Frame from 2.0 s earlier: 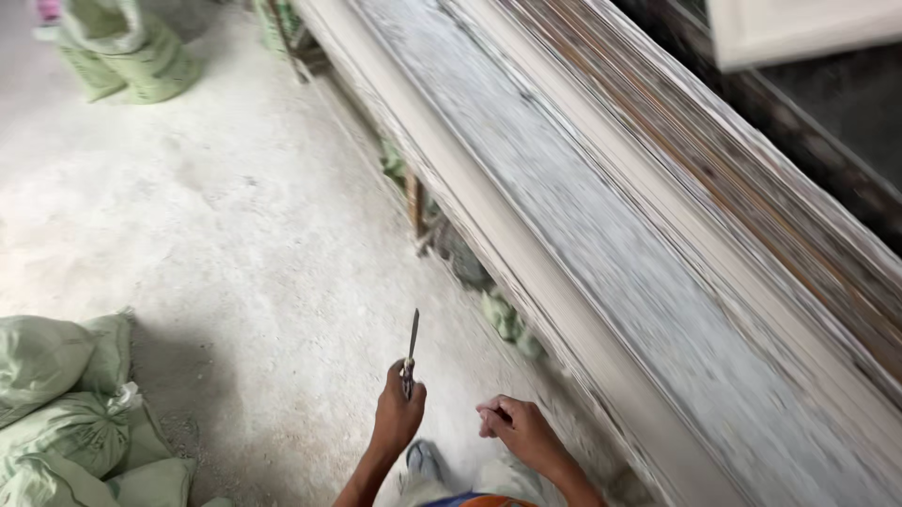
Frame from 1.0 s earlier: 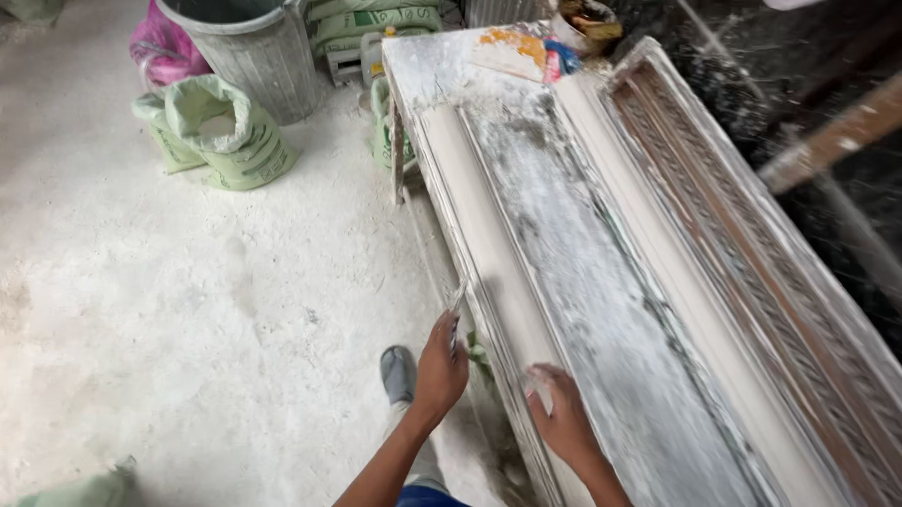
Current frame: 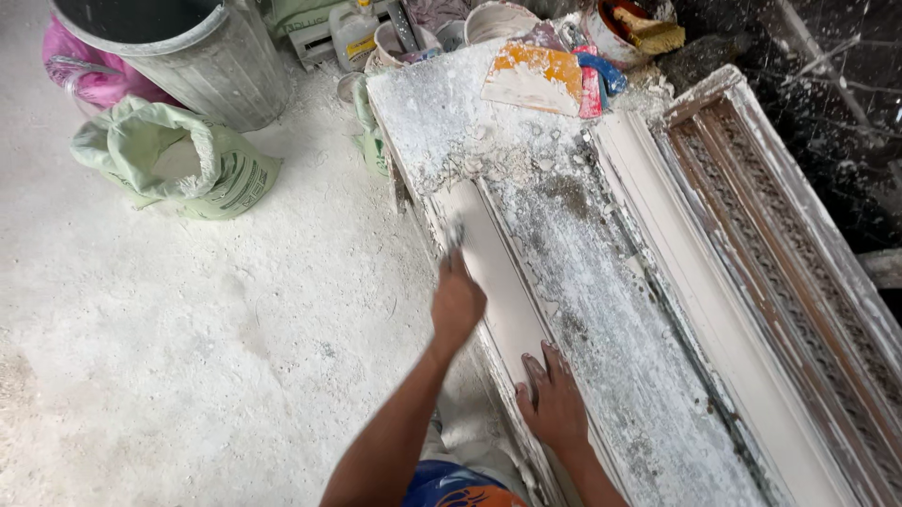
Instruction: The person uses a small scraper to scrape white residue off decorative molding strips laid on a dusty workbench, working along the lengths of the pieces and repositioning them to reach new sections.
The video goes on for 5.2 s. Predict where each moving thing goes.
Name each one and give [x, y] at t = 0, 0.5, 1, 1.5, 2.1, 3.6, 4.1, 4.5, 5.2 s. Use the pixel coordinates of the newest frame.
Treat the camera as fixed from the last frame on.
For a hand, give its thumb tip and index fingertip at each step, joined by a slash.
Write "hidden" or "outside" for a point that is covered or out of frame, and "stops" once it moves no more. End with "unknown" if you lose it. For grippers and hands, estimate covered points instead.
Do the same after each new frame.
small metal scraper: [455, 242] [442, 218] [426, 233] [461, 276] [455, 266] outside outside outside outside
left hand: [464, 291]/[455, 266] [450, 254]/[441, 226] [409, 263]/[409, 246] [432, 266]/[448, 276] [425, 262]/[441, 270] outside outside/[565, 504] outside outside
right hand: [521, 386]/[529, 357] [516, 380]/[523, 351] [515, 394]/[523, 364] [532, 474]/[575, 471] outside outside outside outside outside

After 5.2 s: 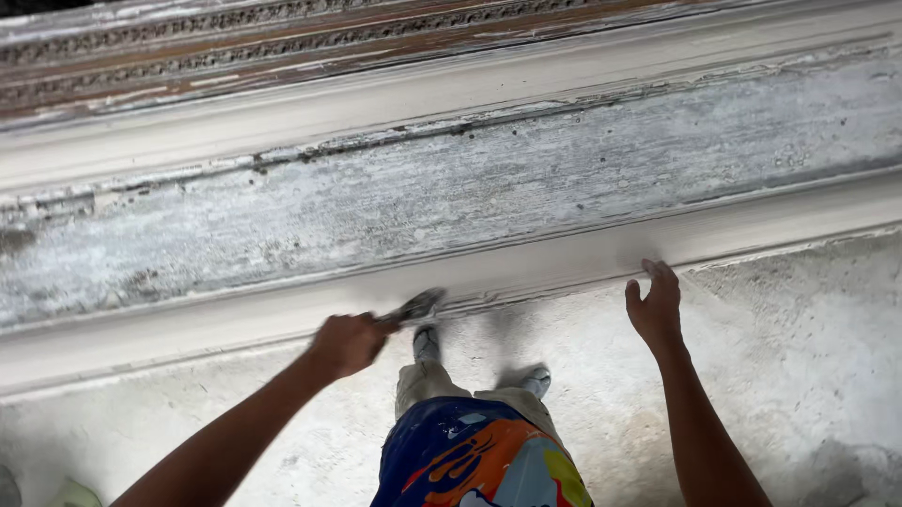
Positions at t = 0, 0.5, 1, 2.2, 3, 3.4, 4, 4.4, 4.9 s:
small metal scraper: [407, 311] [389, 306] [480, 292] [535, 290] [591, 269] [614, 275] [668, 271] [762, 247] [777, 241]
left hand: [384, 337]/[398, 323] [377, 328]/[394, 313] [463, 314]/[472, 305] [513, 315]/[524, 305] [578, 293]/[580, 281] [611, 298]/[610, 289] [656, 300]/[659, 286] [749, 270]/[745, 264] [764, 264]/[763, 254]
right hand: [628, 279]/[643, 256] [649, 272]/[671, 240] [662, 280]/[669, 242] [679, 287]/[696, 251] [815, 248]/[841, 213] [814, 259]/[830, 220] [823, 263]/[835, 226] [888, 246]/[898, 218] outside

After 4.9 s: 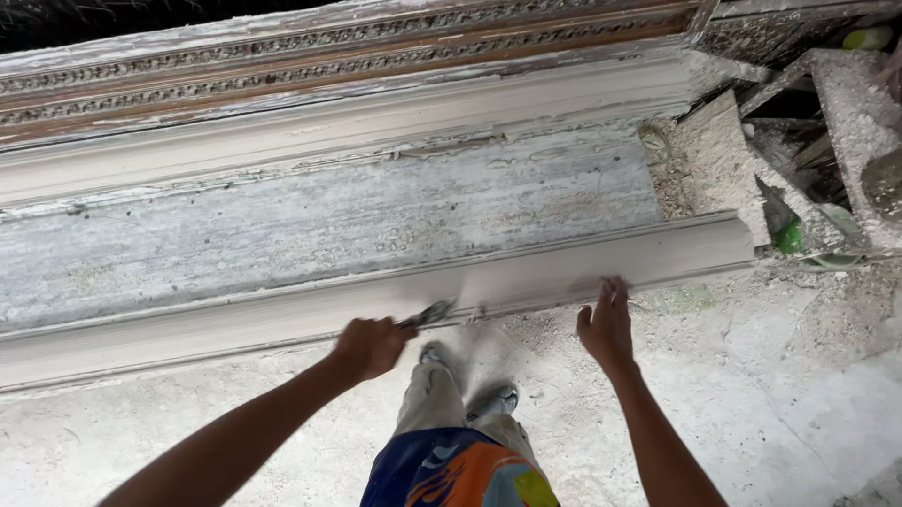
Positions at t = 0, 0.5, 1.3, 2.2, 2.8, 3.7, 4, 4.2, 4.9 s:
small metal scraper: [423, 317] [455, 320] [628, 290] [740, 278] [416, 395] [59, 443] outside outside outside
left hand: [397, 342]/[412, 329] [445, 346]/[454, 334] [607, 314]/[604, 312] [717, 312]/[723, 304] [435, 415]/[415, 406] [40, 470]/outside outside outside outside
right hand: [588, 308]/[607, 279] [608, 318]/[608, 286] [713, 300]/[749, 274] [728, 298]/[740, 277] [500, 369]/[504, 368] [83, 448]/[67, 435] outside outside outside

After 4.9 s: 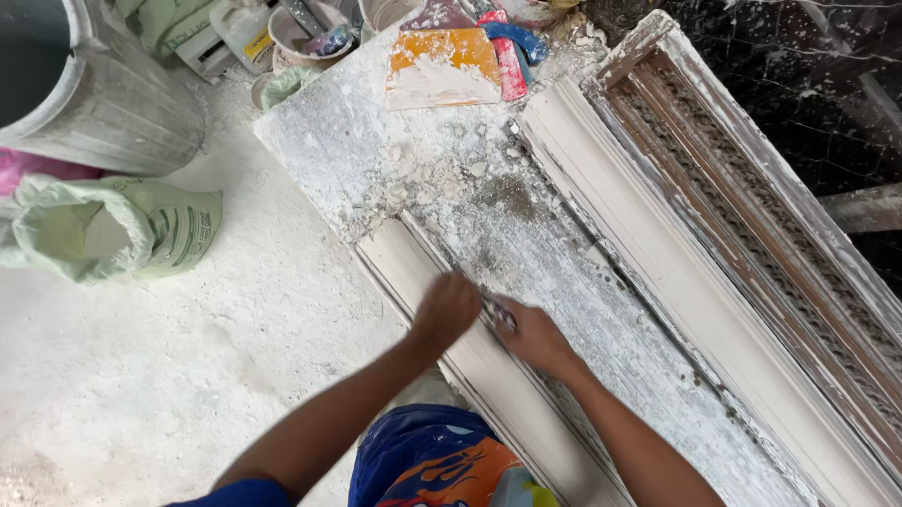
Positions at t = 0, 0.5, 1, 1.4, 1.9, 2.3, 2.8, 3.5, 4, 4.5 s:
small metal scraper: [486, 300] [448, 262] [433, 241] [500, 318] [474, 305] [535, 364] [538, 356] [538, 368] [565, 411] [563, 400]
left hand: [462, 306]/[464, 303] [425, 264]/[427, 249] [407, 249]/[412, 227] [503, 345]/[502, 340] [458, 277]/[480, 286] [528, 328]/[534, 331] [522, 311]/[544, 330] [519, 327]/[541, 340] [553, 389]/[557, 385] [554, 375]/[569, 382]
right hand: [506, 330]/[501, 302] [461, 284]/[460, 256] [441, 266]/[440, 241] [491, 382]/[504, 337] outside [554, 494]/outside outside [528, 480]/[547, 492] outside outside

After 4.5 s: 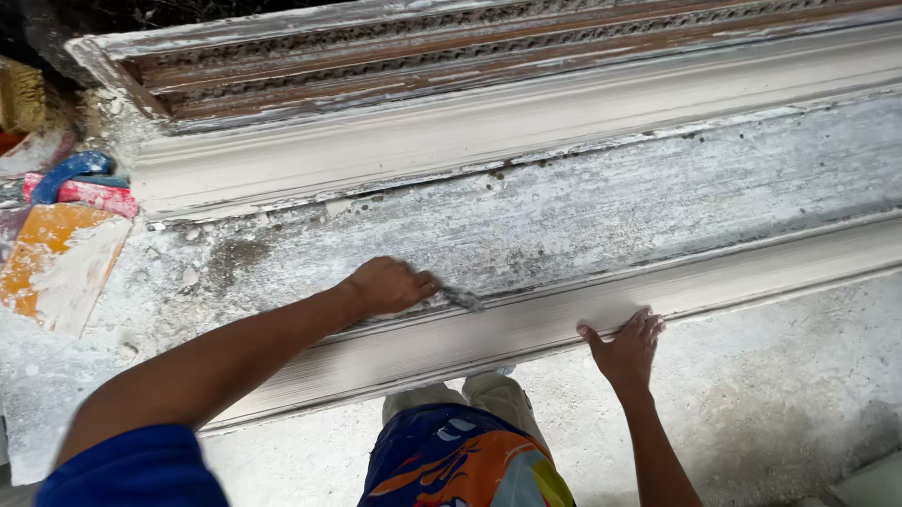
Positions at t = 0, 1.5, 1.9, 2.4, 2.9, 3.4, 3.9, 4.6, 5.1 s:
small metal scraper: [451, 294] [650, 247] [762, 208] [768, 218] [853, 200] [857, 205] outside outside outside
left hand: [424, 292]/[441, 279] [619, 246]/[638, 235] [745, 204]/[740, 201] [742, 218]/[745, 205] [834, 203]/[829, 197] [837, 207]/[839, 198] outside outside outside
right hand: [576, 326]/[650, 309] [741, 289]/[790, 260] [740, 299]/[757, 273] [852, 246]/[896, 214] [856, 252]/[895, 222] outside outside outside outside

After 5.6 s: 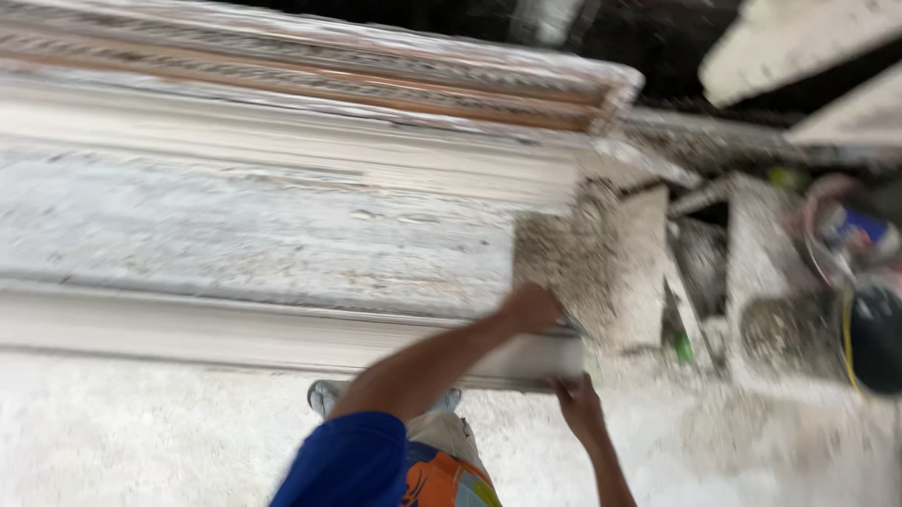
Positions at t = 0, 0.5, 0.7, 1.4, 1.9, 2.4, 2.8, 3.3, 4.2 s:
small metal scraper: [567, 323] [245, 358] [61, 469] outside outside outside outside outside outside
left hand: [549, 320]/[542, 315] [249, 387]/[237, 369] [90, 485]/[63, 478] outside outside outside outside outside outside
right hand: [551, 378]/[570, 371] [416, 288]/[415, 269] [220, 349]/[221, 336] outside outside outside outside outside outside

